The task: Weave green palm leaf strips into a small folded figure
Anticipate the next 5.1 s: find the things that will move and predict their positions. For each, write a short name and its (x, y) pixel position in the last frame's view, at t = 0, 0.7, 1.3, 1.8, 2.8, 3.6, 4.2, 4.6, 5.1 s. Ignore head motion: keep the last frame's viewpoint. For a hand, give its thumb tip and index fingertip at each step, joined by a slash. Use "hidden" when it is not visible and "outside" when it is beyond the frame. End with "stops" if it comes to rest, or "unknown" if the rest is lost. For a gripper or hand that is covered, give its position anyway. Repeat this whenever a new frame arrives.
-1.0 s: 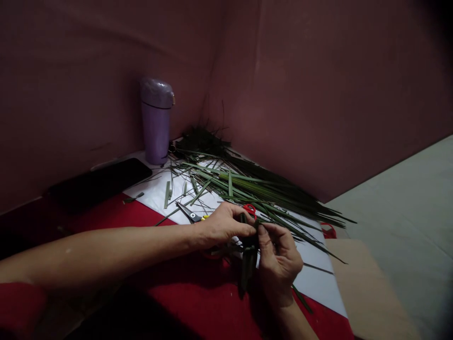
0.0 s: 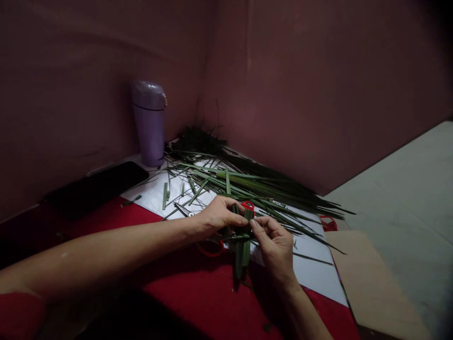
left hand: (249, 223)/(245, 217) (245, 219)/(240, 214) (245, 219)/(241, 214) (244, 221)/(243, 216) (243, 222)/(243, 217) (240, 220)/(238, 214) (241, 223)/(239, 219) stops
right hand: (252, 224)/(251, 226) (252, 227)/(249, 226) (251, 228)/(248, 227) (249, 230)/(249, 234) (248, 228)/(248, 236) (255, 229)/(249, 229) stops

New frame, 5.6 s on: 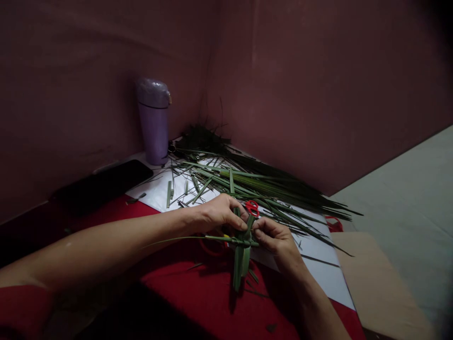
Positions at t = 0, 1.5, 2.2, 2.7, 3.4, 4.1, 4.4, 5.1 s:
woven green palm leaf figure: (243, 243) (244, 242) (243, 242) (243, 240) (244, 243) (241, 243) (244, 233) (245, 223)
left hand: (249, 229)/(247, 223) (247, 228)/(247, 219) (247, 230)/(246, 221) (246, 226)/(244, 217) (251, 222)/(245, 223) (251, 223)/(244, 224) (250, 202)/(251, 206) (250, 211)/(248, 211)
right hand: (253, 229)/(256, 236) (253, 231)/(255, 235) (252, 234)/(255, 238) (258, 232)/(254, 234) (257, 234)/(252, 235) (255, 237)/(251, 243) (260, 230)/(256, 233) (262, 227)/(258, 224)

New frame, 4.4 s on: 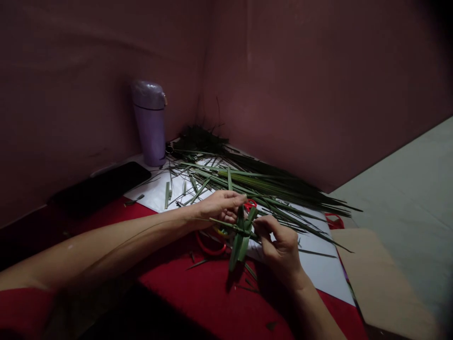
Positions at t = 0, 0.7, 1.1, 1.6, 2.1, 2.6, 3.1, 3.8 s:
woven green palm leaf figure: (243, 232) (243, 222) (243, 222) stops
left hand: (247, 201)/(249, 205) (247, 210)/(245, 210) (246, 209)/(243, 209) (245, 209)/(242, 210) (245, 209)/(241, 209) (242, 205)/(238, 205) (245, 209)/(242, 207) (247, 212)/(246, 210)
right hand: (258, 228)/(254, 232) (260, 225)/(256, 222) (260, 226)/(255, 220) (263, 227)/(253, 219) (267, 229)/(252, 217) (266, 228)/(261, 224) (256, 229)/(248, 220) (256, 228)/(249, 220)

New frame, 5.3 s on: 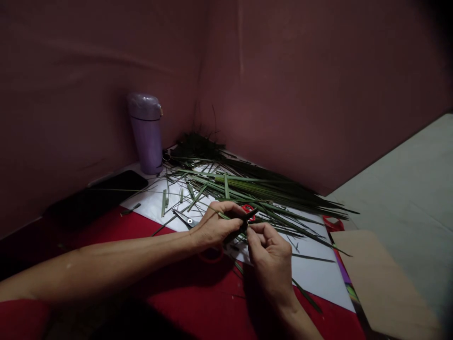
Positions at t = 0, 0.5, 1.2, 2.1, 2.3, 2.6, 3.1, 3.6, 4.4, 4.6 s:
left hand: (242, 223)/(249, 219) (240, 225)/(250, 221) (244, 222)/(245, 217) (240, 219)/(244, 214) (240, 218)/(243, 214) (241, 219)/(244, 213) (242, 219)/(243, 212) (240, 217)/(243, 211) (243, 218)/(244, 216) (242, 218)/(243, 216)
right hand: (248, 229)/(246, 236) (250, 227)/(250, 236) (252, 230)/(244, 230) (250, 230)/(243, 224) stops

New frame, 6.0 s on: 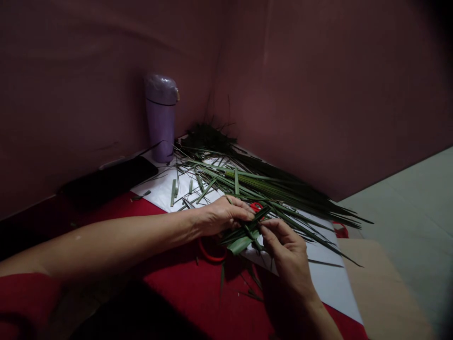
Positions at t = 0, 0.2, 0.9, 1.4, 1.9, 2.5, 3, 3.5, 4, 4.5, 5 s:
left hand: (256, 218)/(254, 217) (255, 217)/(253, 217) (256, 219)/(252, 219) (257, 219)/(251, 219) (256, 221)/(253, 220) (255, 227)/(250, 220) stops
right hand: (263, 228)/(260, 229) (263, 229)/(258, 224) (260, 228)/(260, 233) (261, 229)/(259, 228) (260, 227)/(258, 231) (265, 237)/(257, 231) (261, 231)/(257, 232) (263, 233)/(258, 230) stops

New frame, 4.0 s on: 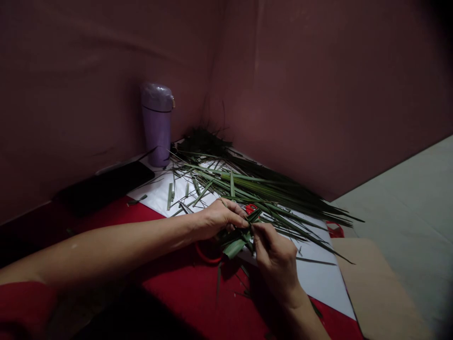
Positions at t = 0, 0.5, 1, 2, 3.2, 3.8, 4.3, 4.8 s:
woven green palm leaf figure: (242, 235) (244, 236) (242, 236) (242, 236) (243, 229) (247, 237) (239, 251) (247, 214)
left hand: (251, 225)/(246, 220) (251, 227)/(247, 221) (249, 228)/(246, 222) (249, 227)/(246, 221) (249, 221)/(248, 217) (252, 230)/(249, 220) (252, 237)/(254, 226) (254, 209)/(250, 209)
right hand: (257, 234)/(250, 231) (258, 233)/(252, 232) (256, 236)/(250, 236) (257, 233)/(253, 234) (263, 231)/(260, 232) (279, 226)/(277, 223) (256, 249)/(256, 260) (257, 228)/(257, 239)

